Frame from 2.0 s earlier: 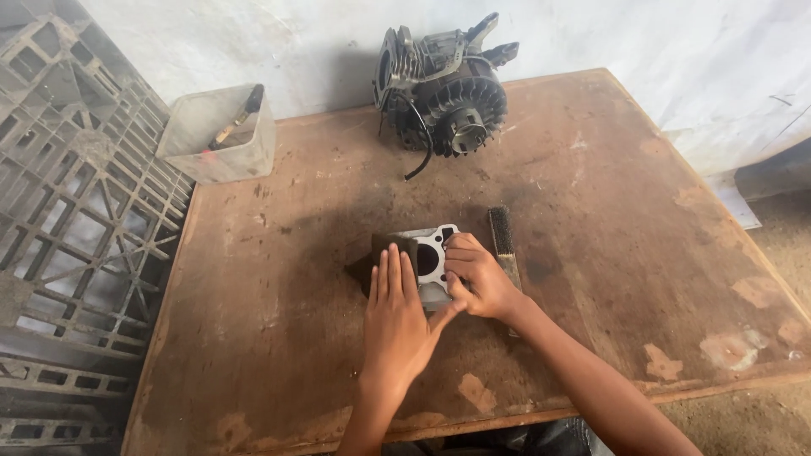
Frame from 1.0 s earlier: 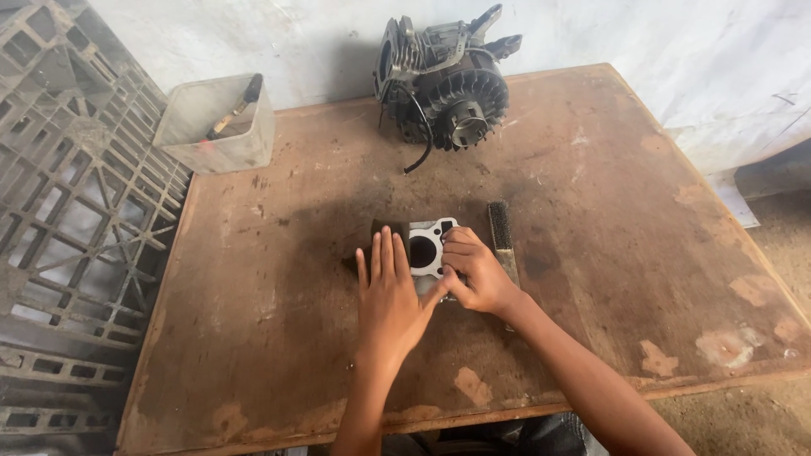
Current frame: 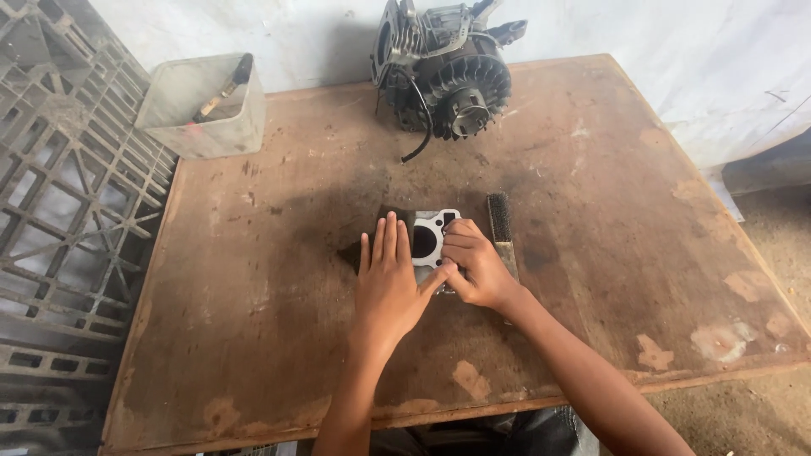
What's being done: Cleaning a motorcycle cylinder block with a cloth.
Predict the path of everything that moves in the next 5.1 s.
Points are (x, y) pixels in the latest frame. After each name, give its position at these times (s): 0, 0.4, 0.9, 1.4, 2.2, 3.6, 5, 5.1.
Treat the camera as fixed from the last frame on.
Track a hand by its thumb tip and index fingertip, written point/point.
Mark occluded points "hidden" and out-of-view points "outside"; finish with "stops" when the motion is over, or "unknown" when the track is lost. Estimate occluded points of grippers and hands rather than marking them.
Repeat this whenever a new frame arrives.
left hand: (452, 270)/(400, 226) (457, 279)/(400, 238) (451, 299)/(390, 248) (455, 308)/(394, 254) (449, 268)/(385, 227) (448, 267)/(395, 228) (455, 301)/(397, 249) (451, 271)/(402, 229)

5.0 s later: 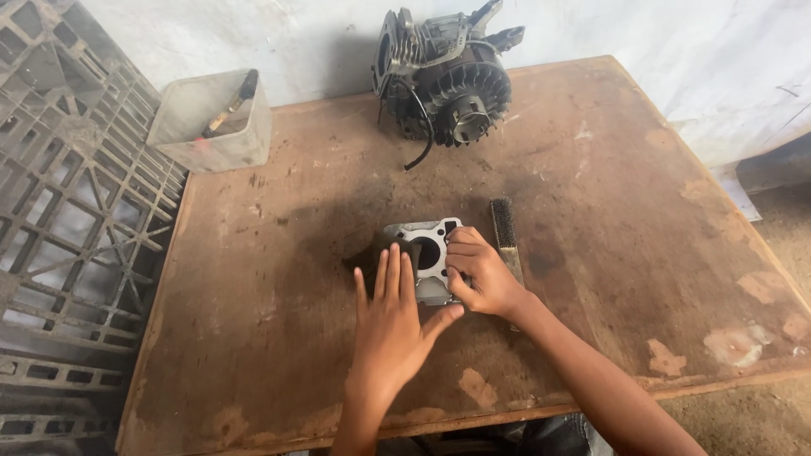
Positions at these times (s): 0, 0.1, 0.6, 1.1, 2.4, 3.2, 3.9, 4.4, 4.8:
left hand: (460, 310)/(402, 258) (455, 279)/(407, 238) (457, 306)/(405, 263) (451, 327)/(390, 277) (449, 279)/(395, 241) (454, 282)/(398, 240) (457, 329)/(390, 278) (448, 304)/(389, 258) (446, 275)/(393, 235)

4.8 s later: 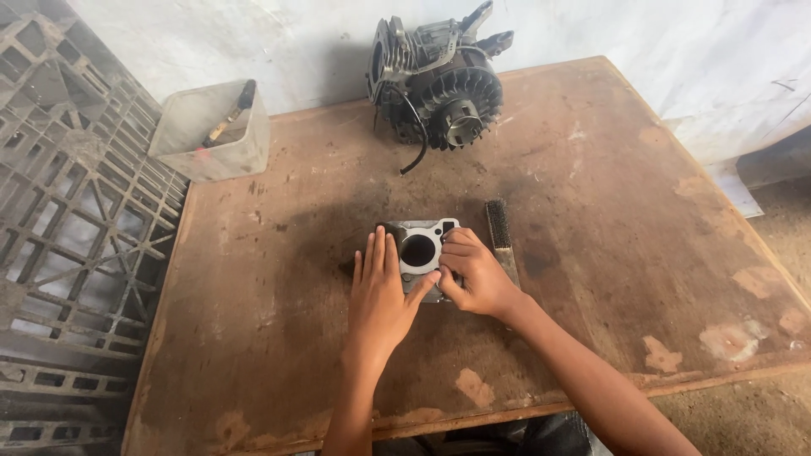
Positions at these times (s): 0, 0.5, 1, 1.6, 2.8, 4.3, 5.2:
left hand: (439, 276)/(387, 238) (439, 281)/(385, 241) (441, 304)/(388, 257) (442, 309)/(388, 259) (437, 290)/(387, 245) stops

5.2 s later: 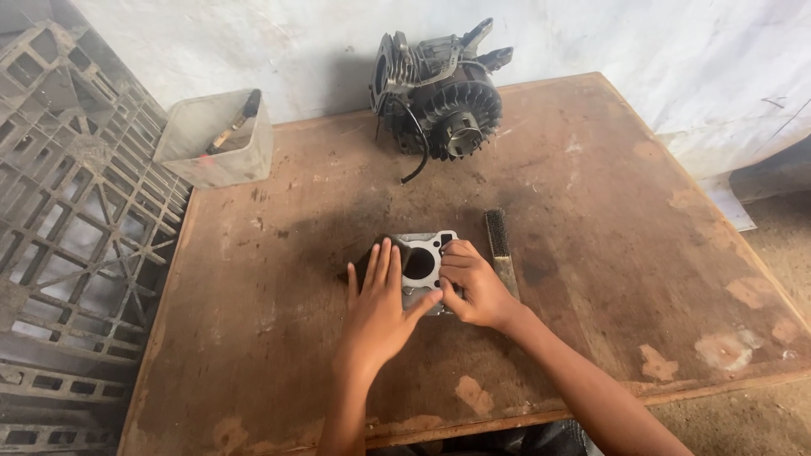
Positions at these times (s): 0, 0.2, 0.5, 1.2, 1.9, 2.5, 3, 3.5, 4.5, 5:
dark olive cloth: (376, 261) (377, 257) (378, 269) (376, 264) (380, 254) (379, 252) (380, 254) (376, 260) (366, 281) (367, 270)
left hand: (439, 291)/(393, 248) (442, 287)/(394, 248) (444, 319)/(393, 268) (438, 296)/(391, 252) (448, 281)/(397, 239) (450, 274)/(405, 236) (446, 278)/(404, 243) (436, 294)/(393, 253) (435, 333)/(384, 286) (428, 297)/(381, 258)

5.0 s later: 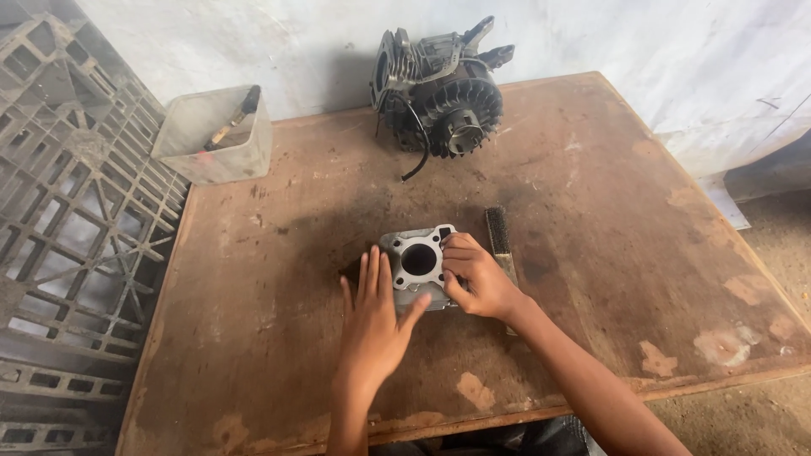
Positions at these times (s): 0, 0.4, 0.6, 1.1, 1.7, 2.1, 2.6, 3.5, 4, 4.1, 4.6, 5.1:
dark olive cloth: (367, 267) (373, 256) (374, 268) (379, 260) (382, 267) (384, 247) (384, 253) (389, 272) stops
left hand: (428, 294)/(381, 255) (436, 277)/(390, 244) (443, 305)/(387, 262) (446, 295)/(395, 257) (437, 304)/(401, 273) (430, 271)/(399, 240) (443, 293)/(395, 247) (458, 348)/(399, 273) (444, 327)/(403, 269) (445, 333)/(404, 272) (419, 339)/(407, 267) (420, 342)/(409, 268)

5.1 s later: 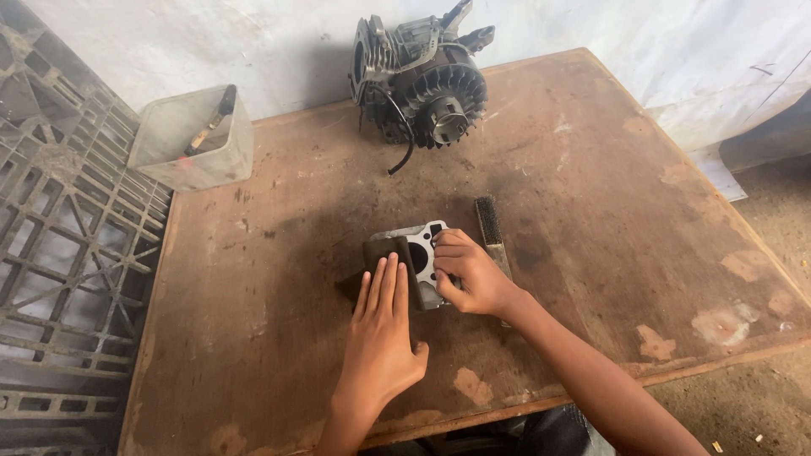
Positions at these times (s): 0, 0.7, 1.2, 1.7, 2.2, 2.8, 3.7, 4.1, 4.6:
left hand: (415, 342)/(399, 267) (414, 306)/(395, 255) (413, 293)/(397, 249) (415, 316)/(397, 266) (414, 334)/(394, 280) (428, 318)/(391, 275) (445, 331)/(385, 273) (438, 292)/(387, 244) (434, 289)/(383, 241)

